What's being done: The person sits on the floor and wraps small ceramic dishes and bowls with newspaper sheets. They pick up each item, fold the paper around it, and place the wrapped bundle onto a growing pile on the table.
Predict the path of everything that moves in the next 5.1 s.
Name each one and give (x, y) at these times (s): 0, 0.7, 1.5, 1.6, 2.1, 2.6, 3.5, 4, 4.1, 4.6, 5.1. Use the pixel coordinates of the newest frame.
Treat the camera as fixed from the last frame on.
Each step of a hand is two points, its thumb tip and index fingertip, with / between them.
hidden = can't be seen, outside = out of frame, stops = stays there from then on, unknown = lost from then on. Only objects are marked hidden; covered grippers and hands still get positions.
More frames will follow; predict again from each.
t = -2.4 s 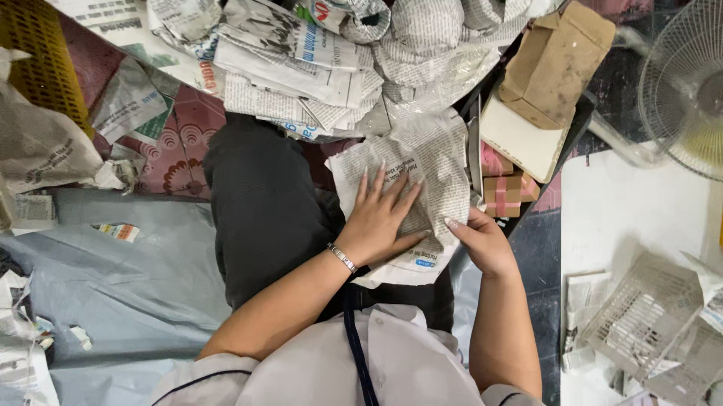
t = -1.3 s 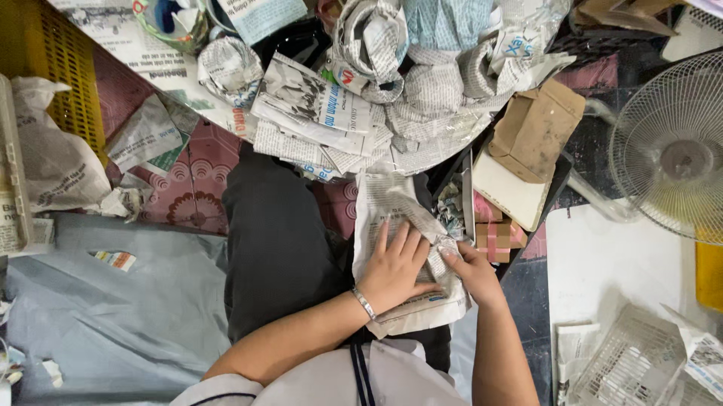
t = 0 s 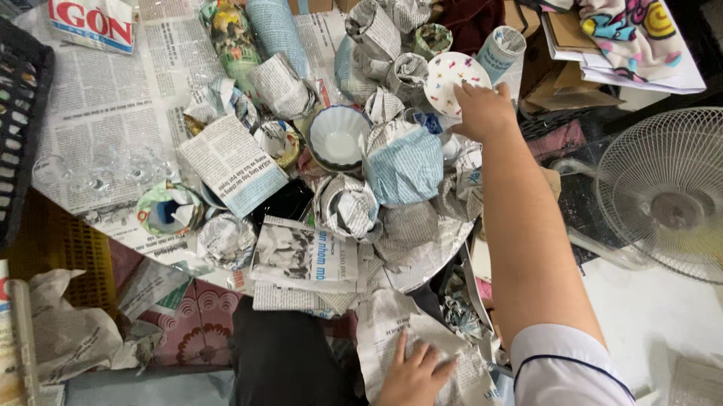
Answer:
torn newspaper sheet: (416, 350) (419, 358) (420, 348) (423, 343) (427, 337) (429, 333) (435, 324) (442, 341) (439, 342) (437, 339) (433, 341)
white saucer with colorful pattern: (456, 85) (467, 83) (523, 168) (501, 231) (452, 348) (454, 336) (453, 333) (456, 342) (457, 346) (475, 328) (383, 150)
left hand: (451, 384)/(457, 357) outside/(450, 357) (456, 395)/(449, 334) (453, 394)/(445, 329) (458, 398)/(442, 319) (448, 388)/(449, 343) (445, 387)/(446, 343) (442, 382)/(449, 355) (441, 383)/(447, 356) (453, 395)/(430, 325) outside/(460, 359)
right hand: (454, 131)/(457, 85) (483, 109)/(470, 93) (538, 223)/(536, 196) (506, 318)/(505, 297) (472, 388)/(461, 378) (484, 369)/(479, 345) (507, 360)/(498, 347) (497, 365)/(517, 330) (496, 374)/(497, 341) (488, 364)/(483, 353) (391, 198)/(396, 171)

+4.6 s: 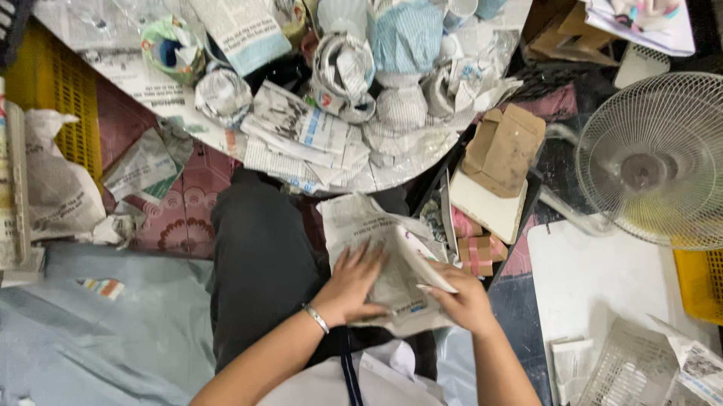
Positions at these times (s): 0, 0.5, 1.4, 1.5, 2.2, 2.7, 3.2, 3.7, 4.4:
torn newspaper sheet: (386, 262) (384, 268) (390, 272) (390, 267) (396, 274) (394, 275) (385, 256) (374, 248) (378, 236)
white saucer with colorful pattern: (425, 259) (362, 44) (275, 14) (274, 17) (274, 17) (274, 17) hidden hidden hidden
fluted bowl with blue rim: (342, 14) (342, 14) (342, 14) (342, 14) (344, 15) (348, 2) (365, 88) (393, 236) (399, 241)
left hand: (391, 313)/(383, 248) (390, 332)/(405, 286) (404, 333)/(415, 292) (403, 333)/(415, 297) (411, 338)/(421, 301) (407, 345)/(421, 305) (397, 334)/(411, 283) (402, 324)/(409, 285) (376, 301)/(381, 296)
right hand: (430, 291)/(426, 279) (359, 86)/(370, 63) (275, 53)/(248, 9) (277, 45)/outside (353, 59)/(360, 53) outside (435, 90)/(438, 77) (416, 267)/(405, 257) (420, 277)/(404, 266)

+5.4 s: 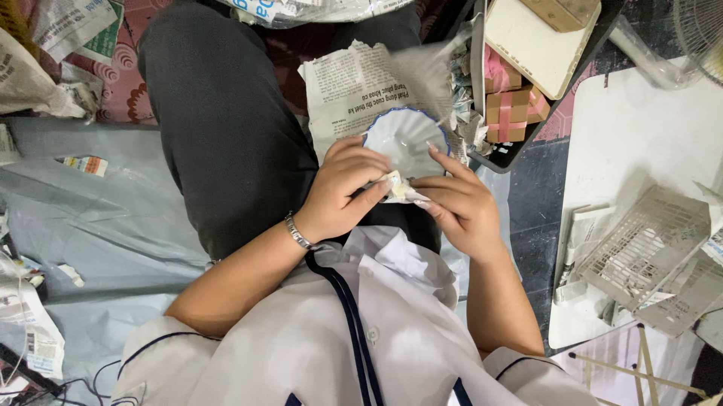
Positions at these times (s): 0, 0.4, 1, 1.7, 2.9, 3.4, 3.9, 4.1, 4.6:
torn newspaper sheet: (378, 115) (366, 114) (372, 119) (385, 116) (393, 139) (398, 134) stops
fluted bowl with blue rim: (406, 147) (406, 146) (410, 143) (396, 132) (400, 143) (396, 143) (393, 143) (391, 141) (395, 146)
left hand: (388, 184)/(384, 183) (393, 202)/(390, 186) (385, 215)/(396, 191) (383, 182)/(389, 174) (363, 187)/(371, 181) stops
right hand: (419, 204)/(416, 191) (417, 198)/(417, 190) (424, 174)/(423, 168) (434, 221)/(464, 187) (434, 205)/(446, 199) (438, 208)/(447, 192) (485, 185)/(490, 178) (484, 174)/(470, 153) (467, 165)/(464, 164)

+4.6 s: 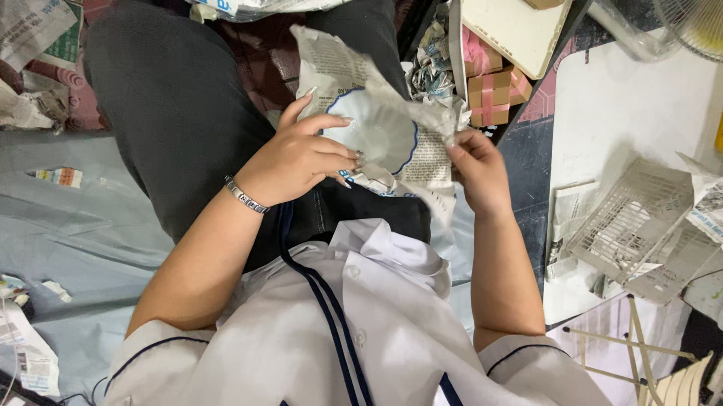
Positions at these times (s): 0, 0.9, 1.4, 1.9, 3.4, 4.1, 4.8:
torn newspaper sheet: (380, 118) (379, 110) (371, 107) (363, 114) (374, 114) stops
right hand: (452, 148)/(449, 147) (391, 177)/(398, 153) (398, 174)/(414, 150) (434, 155)/(431, 143) (449, 185)/(447, 160) (427, 197)/(443, 170) (488, 167)/(474, 163)

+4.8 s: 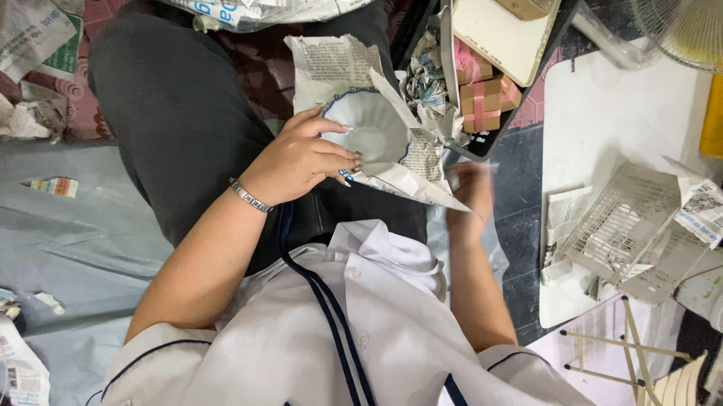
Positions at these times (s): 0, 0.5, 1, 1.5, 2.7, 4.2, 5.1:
torn newspaper sheet: (371, 117) (364, 118) (369, 112) (364, 111) (376, 115) (393, 135) (386, 150)
fluted bowl with blue rim: (365, 132) (369, 131) (371, 129) (367, 129) (381, 128) hidden hidden
left hand: (343, 177)/(354, 168) (353, 176)/(359, 169) (357, 183)/(363, 171) (348, 176)/(349, 173) (340, 136)/(340, 121) (354, 135)/(337, 158) (360, 150)/(346, 164)
right hand: (482, 168)/(468, 164) (397, 183)/(398, 167) (418, 152)/(416, 142) (362, 187)/(374, 160) (361, 182)/(372, 172) (390, 203)/(429, 156) (413, 132)/(405, 121)

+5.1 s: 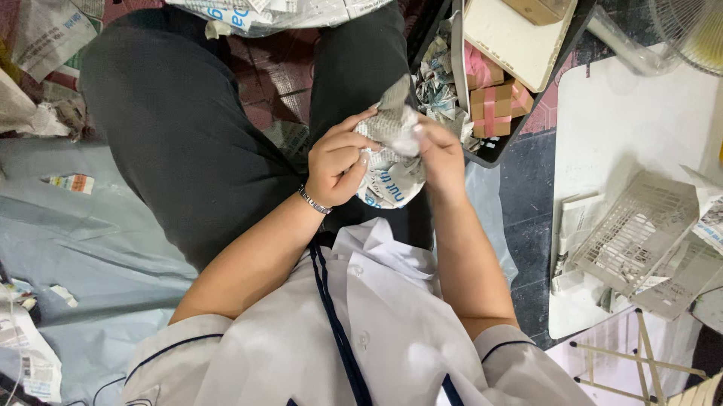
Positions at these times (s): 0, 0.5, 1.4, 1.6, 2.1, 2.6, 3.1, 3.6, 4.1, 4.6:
torn newspaper sheet: (391, 152) (389, 159) (385, 169) (369, 188) (352, 208) (338, 222) (347, 212) (340, 218) (342, 224) (341, 244)
left hand: (364, 153)/(350, 166) (369, 158)/(360, 165) (375, 166)/(381, 113) (372, 175)/(383, 135) (355, 177)/(378, 177) (360, 188)/(378, 185) (358, 187)/(375, 176) (354, 190)/(372, 184) (353, 205)/(375, 192) (263, 197)/(334, 157)
right hand: (419, 134)/(411, 122) (398, 153)/(389, 108) (385, 149)/(409, 130) (380, 165)/(403, 137) (347, 230)/(366, 217) (335, 243)/(340, 230) (311, 236)/(319, 218) (361, 253)/(359, 238) (358, 197)/(347, 168) (365, 257)/(360, 261)

